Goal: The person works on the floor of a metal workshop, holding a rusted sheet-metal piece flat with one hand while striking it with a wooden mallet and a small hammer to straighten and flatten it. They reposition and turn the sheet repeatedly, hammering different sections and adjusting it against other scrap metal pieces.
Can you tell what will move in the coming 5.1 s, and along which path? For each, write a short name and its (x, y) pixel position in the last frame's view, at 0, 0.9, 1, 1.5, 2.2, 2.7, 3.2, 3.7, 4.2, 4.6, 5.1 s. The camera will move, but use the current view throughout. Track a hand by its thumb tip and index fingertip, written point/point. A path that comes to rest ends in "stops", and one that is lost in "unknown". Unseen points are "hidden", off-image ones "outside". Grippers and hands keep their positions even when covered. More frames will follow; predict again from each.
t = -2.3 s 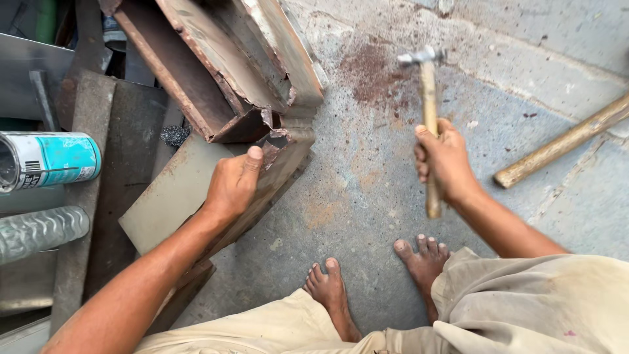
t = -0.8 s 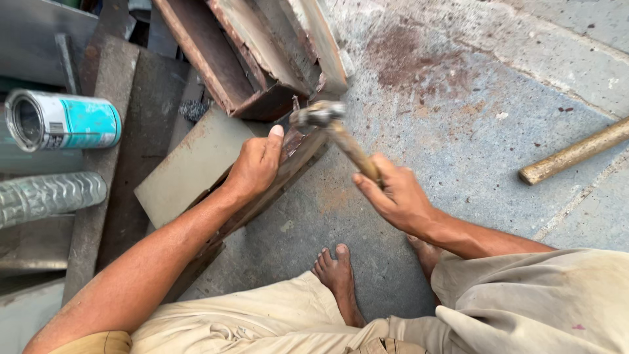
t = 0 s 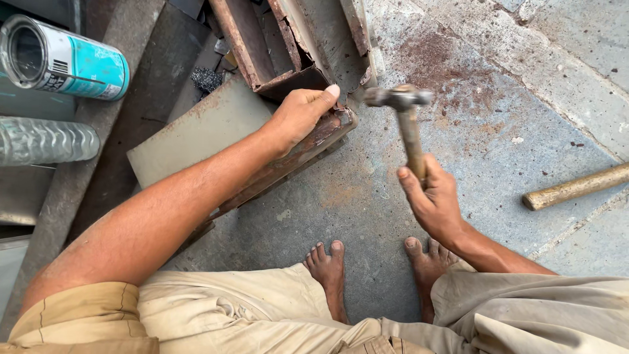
small ball-peen hammer: (409, 136) (443, 164) (393, 149) (398, 135) (428, 157) (438, 138) (410, 131) (388, 127) (409, 121) (429, 132) (384, 135)
rusted ribbed sheet-metal piece: (336, 120) (330, 127) (327, 128) (324, 129) (322, 118) (327, 116) (339, 123) (330, 127) (331, 129) stops
left hand: (333, 89)/(335, 121) (331, 100)/(336, 127) (333, 100)/(338, 127) (334, 105)/(336, 131) (330, 116)/(318, 96) (328, 88)/(332, 101) (350, 99)/(352, 111) (344, 94)/(347, 109) (346, 102)/(349, 114) (343, 102)/(347, 114) (344, 107)/(347, 116)
right hand: (401, 170)/(410, 180) (404, 179)/(409, 186) (393, 177)/(403, 184) (393, 172)/(403, 183) (423, 174)/(422, 183) (432, 171)/(432, 173) (406, 159)/(423, 171) (411, 161)/(421, 170) (409, 157)/(421, 166) (409, 163)/(421, 173) (405, 169)/(421, 175)

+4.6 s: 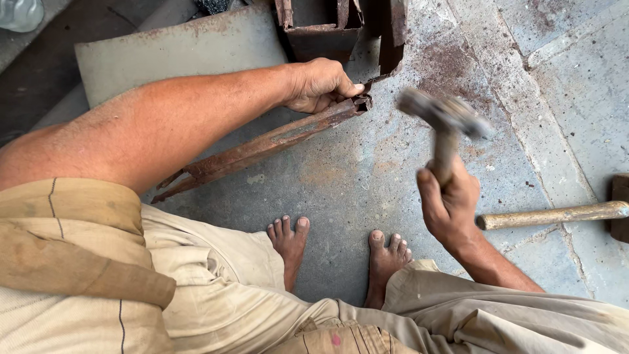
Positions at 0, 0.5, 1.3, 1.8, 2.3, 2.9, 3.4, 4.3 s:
small ball-peen hammer: (444, 142) (394, 132) (415, 178) (421, 181) (441, 179) (468, 159) (468, 142) (426, 196)
rusted ribbed sheet-metal piece: (342, 110) (339, 114) (318, 103) (343, 94) (377, 51) (358, 116) (371, 143) (373, 148)
left hand: (361, 87)/(360, 100) (360, 91)/(359, 102) (348, 86)/(341, 96) (357, 93)/(346, 83) (351, 85)/(350, 76) (293, 155)/(297, 139) (355, 208)/(369, 177) (341, 219)/(368, 180)
right hand: (417, 166)/(422, 178) (405, 171)/(416, 180) (418, 200)/(430, 219) (428, 202)/(443, 215) (466, 199)/(478, 197) (492, 177)/(503, 172) (518, 174)/(521, 149) (454, 196)/(439, 183)

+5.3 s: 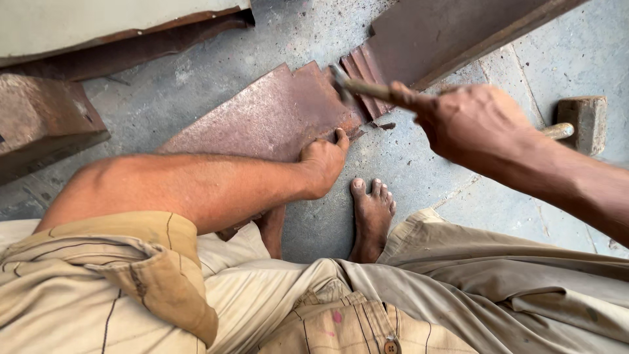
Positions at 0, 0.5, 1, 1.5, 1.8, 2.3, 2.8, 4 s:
small ball-peen hammer: (374, 90) (362, 80) (364, 87) (394, 128) (428, 34) (506, 47) (438, 52) (397, 73)
rusted ribbed sheet-metal piece: (329, 100) (336, 99) (333, 102) (341, 96) (338, 88) (336, 48) (329, 50) (347, 43)
left hand: (322, 171)/(340, 127) (323, 170)/(339, 128) (319, 168)/(336, 128) (322, 159)/(339, 124) (308, 146)/(325, 130) (313, 94)/(308, 72) (296, 93)/(298, 64) (310, 99)/(306, 76)
right hand: (427, 111)/(409, 85) (425, 123)/(406, 87) (429, 133)/(408, 101) (436, 138)/(408, 118) (469, 88)/(481, 86) (459, 100)/(450, 116) (406, 106)/(397, 115) (396, 121)/(408, 133)

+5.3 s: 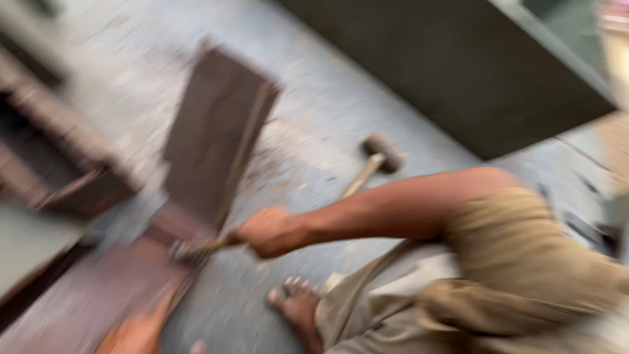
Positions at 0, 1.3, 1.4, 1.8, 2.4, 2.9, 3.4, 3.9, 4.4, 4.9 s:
small ball-peen hammer: (208, 246) (196, 258) (226, 258) (235, 256) (244, 216) (313, 111) (315, 170) (231, 221) (265, 206) (264, 130)
rusted ribbed sheet-metal piece: hidden (163, 258) (168, 254) (174, 251) (173, 252) (195, 226) (190, 222) (184, 227) (185, 224) (178, 230)
right hand: (249, 243)/(225, 240) (263, 251)/(226, 242) (272, 246)/(243, 241) (280, 247)/(250, 239) (292, 226)/(286, 205) (312, 148)/(327, 159) (293, 220)/(296, 238) (266, 252)/(274, 262) (271, 250)/(281, 255) (294, 182)/(304, 182)

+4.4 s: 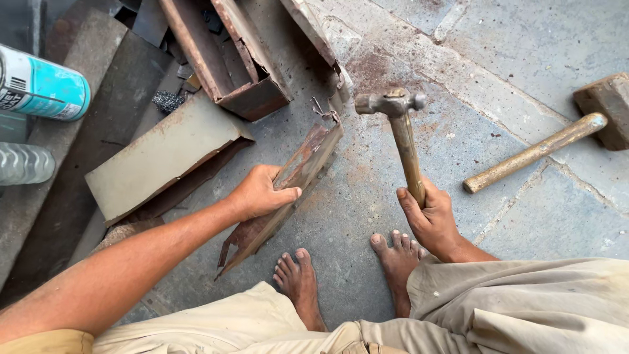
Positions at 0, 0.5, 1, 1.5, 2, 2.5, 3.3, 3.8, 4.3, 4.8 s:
small ball-peen hammer: (403, 143) (446, 40) (330, 101) (345, 106) (362, 136) (400, 173) (412, 108) (351, 108) (350, 120) (370, 108)
rusted ribbed sheet-metal piece: (322, 140) (315, 143) (315, 155) (319, 160) (317, 161) (321, 156) (276, 124) (273, 127) (276, 128) (278, 129)
left hand: (297, 192)/(294, 188) (292, 203)/(286, 191) (298, 208)/(297, 189) (293, 215)/(309, 195) (298, 216)/(312, 197) (301, 215)/(305, 197) (250, 163)/(247, 156) (250, 166)/(235, 166) (252, 166)/(240, 164) (252, 168)/(242, 166)
right hand: (395, 191)/(404, 200) (448, 124)/(463, 126) (371, 156)/(350, 119) (368, 177)/(353, 153) (394, 185)/(376, 164) (415, 195)/(388, 175) (409, 167)/(414, 177) (357, 160)/(367, 176) (357, 167)/(365, 178) (362, 162)/(369, 176)

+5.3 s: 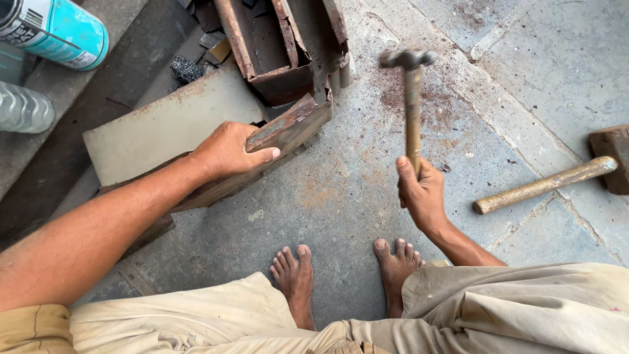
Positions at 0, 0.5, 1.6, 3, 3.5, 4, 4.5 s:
small ball-peen hammer: (413, 110) (407, 77) (578, 272) (591, 256) stops
rusted ribbed sheet-metal piece: (307, 116) (307, 112) (362, 90) (331, 90) (348, 81) (377, 48) (374, 63)
wooden mallet: (578, 173) (578, 173) (578, 173) (578, 173) (578, 173) (612, 139) outside
left hand: (274, 156)/(261, 151) (277, 154)/(263, 148) (322, 86)/(317, 117) (293, 107)/(297, 113) (309, 106)/(304, 121) (352, 66)/(325, 81) (354, 75)/(328, 91)
right hand: (403, 162)/(404, 181) (400, 140)/(402, 158) (371, 245)/(392, 244) (507, 119)/(503, 122) (512, 176)/(571, 189) (554, 155)/(539, 164) outside

